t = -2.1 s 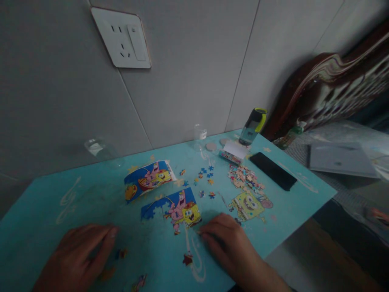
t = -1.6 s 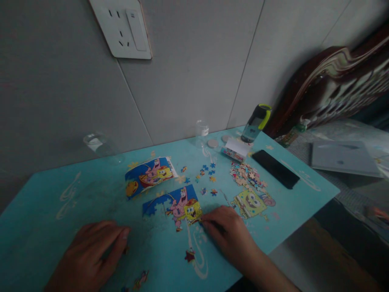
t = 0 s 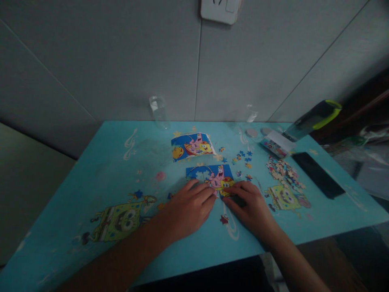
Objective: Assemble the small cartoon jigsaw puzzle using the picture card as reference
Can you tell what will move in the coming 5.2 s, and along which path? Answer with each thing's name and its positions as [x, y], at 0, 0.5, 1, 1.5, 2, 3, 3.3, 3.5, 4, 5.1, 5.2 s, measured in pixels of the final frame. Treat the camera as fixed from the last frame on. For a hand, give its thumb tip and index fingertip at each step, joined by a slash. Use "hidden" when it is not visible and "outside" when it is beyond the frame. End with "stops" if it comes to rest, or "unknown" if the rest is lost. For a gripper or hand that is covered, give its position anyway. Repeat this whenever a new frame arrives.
yellow-patterned puzzle piece: [222, 193] [221, 194] [221, 191] [225, 192] [237, 185] [249, 175] hidden hidden hidden hidden hidden
left hand: [212, 206]/[218, 198] [212, 205]/[219, 198] [212, 205]/[220, 198] [212, 205]/[220, 197] [212, 205]/[219, 199] [211, 205]/[219, 198] [211, 205]/[218, 199] [211, 205]/[217, 199] [211, 203]/[217, 196] [181, 170]/[185, 165] [173, 165]/[178, 160]
right hand: [227, 199]/[225, 191] [225, 198]/[222, 192] [224, 198]/[221, 192] [227, 197]/[226, 192] [238, 189]/[238, 184] [254, 176]/[250, 172] [252, 169]/[247, 166] [239, 159]/[236, 157] [226, 160]/[224, 160] [228, 159]/[226, 157] [229, 158]/[226, 155]

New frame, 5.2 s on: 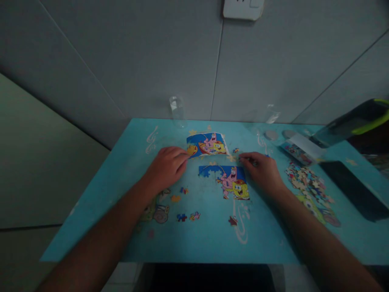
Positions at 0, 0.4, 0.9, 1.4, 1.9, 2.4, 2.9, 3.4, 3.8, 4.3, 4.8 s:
pink and yellow puzzle piece: [194, 216] [194, 216] [194, 216] [194, 216] [194, 216] [195, 221] [244, 196] [238, 189] [238, 188] [234, 190] [231, 192]
blue puzzle piece: [241, 158] [235, 162] [234, 163] [232, 163] [207, 221] stops
left hand: [187, 162]/[192, 158] [200, 177]/[204, 172] [201, 176]/[204, 171] [203, 177]/[204, 171] [203, 178]/[204, 173] [203, 178]/[205, 172] [203, 177]/[205, 171] [208, 184]/[214, 179] [214, 194]/[219, 191] [218, 201]/[226, 197] [217, 201]/[227, 197]
right hand: [243, 159]/[240, 157] [239, 163]/[235, 161] [236, 165]/[234, 162] [234, 166]/[232, 163] [209, 219]/[202, 219] [200, 223]/[193, 225] [247, 199]/[247, 198] [242, 191]/[241, 190] [244, 191]/[242, 188] [240, 194]/[237, 190] [239, 195]/[236, 195]

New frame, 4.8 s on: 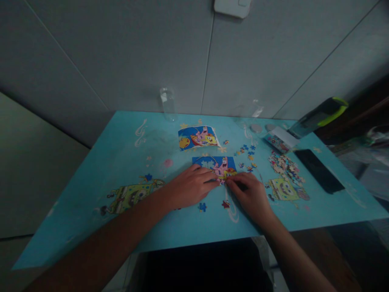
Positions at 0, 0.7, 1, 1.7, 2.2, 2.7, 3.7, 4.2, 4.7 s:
pink and yellow puzzle piece: [223, 180] [222, 182] [222, 181] [223, 182] [222, 182] [222, 182] [255, 183] stops
left hand: [210, 189]/[219, 185] [211, 189]/[220, 184] [211, 190]/[220, 184] [210, 190]/[220, 185] [211, 189]/[221, 183] [211, 190]/[222, 184] [210, 186]/[218, 185] [208, 185]/[216, 183] [205, 182]/[218, 177]
right hand: [230, 182]/[227, 182] [230, 183]/[227, 182] [230, 184]/[227, 183] [230, 185]/[226, 183] [230, 184]/[226, 182] [229, 185]/[225, 182] [263, 190]/[262, 187] [260, 188]/[258, 186] [259, 187]/[257, 184]

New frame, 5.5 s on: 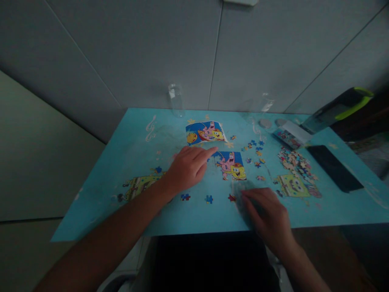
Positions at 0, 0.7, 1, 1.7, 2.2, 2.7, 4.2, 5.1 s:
blue puzzle piece: [209, 199] [232, 176] [230, 176] [229, 177] [233, 176] [205, 196] [201, 194] [199, 196]
left hand: [204, 160]/[217, 149] [211, 171]/[219, 166] [216, 181]/[224, 177] [217, 185]/[227, 179] [203, 160]/[214, 149] [156, 127]/[160, 111] [169, 132]/[173, 126] [196, 191]/[188, 194]
right hand: [246, 200]/[241, 194] [235, 182]/[232, 176] [235, 179]/[232, 175] [234, 181]/[230, 175] [237, 182]/[235, 175] [211, 201]/[207, 194] [206, 202]/[202, 199] [262, 197]/[256, 193]

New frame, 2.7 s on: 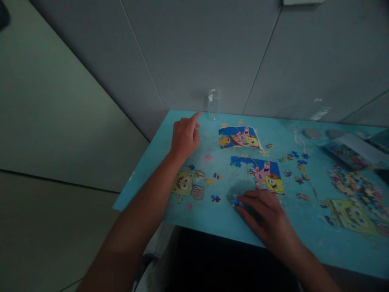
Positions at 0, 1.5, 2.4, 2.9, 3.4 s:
blue puzzle piece: [236, 202] [230, 199] [242, 192] stops
left hand: [194, 129]/[200, 114] [205, 134]/[208, 128] [225, 195]/[216, 196] [222, 200]/[215, 198] [222, 201]/[219, 198]
right hand: [242, 209]/[238, 201] [236, 209]/[232, 204] [305, 220]/[296, 213] stops

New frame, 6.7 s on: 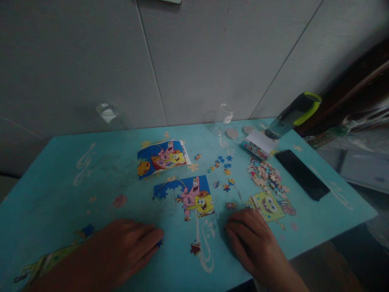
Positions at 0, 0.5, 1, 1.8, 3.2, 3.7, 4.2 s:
blue and pale multicolored puzzle piece: [216, 184] [216, 184] [216, 184] [200, 212] [198, 211] [193, 212] [194, 212]
right hand: [233, 233]/[226, 231] [233, 233]/[226, 232] [229, 202]/[220, 195] [207, 207]/[202, 207] [208, 208]/[200, 207] [204, 216]/[194, 212] [206, 215]/[196, 212]

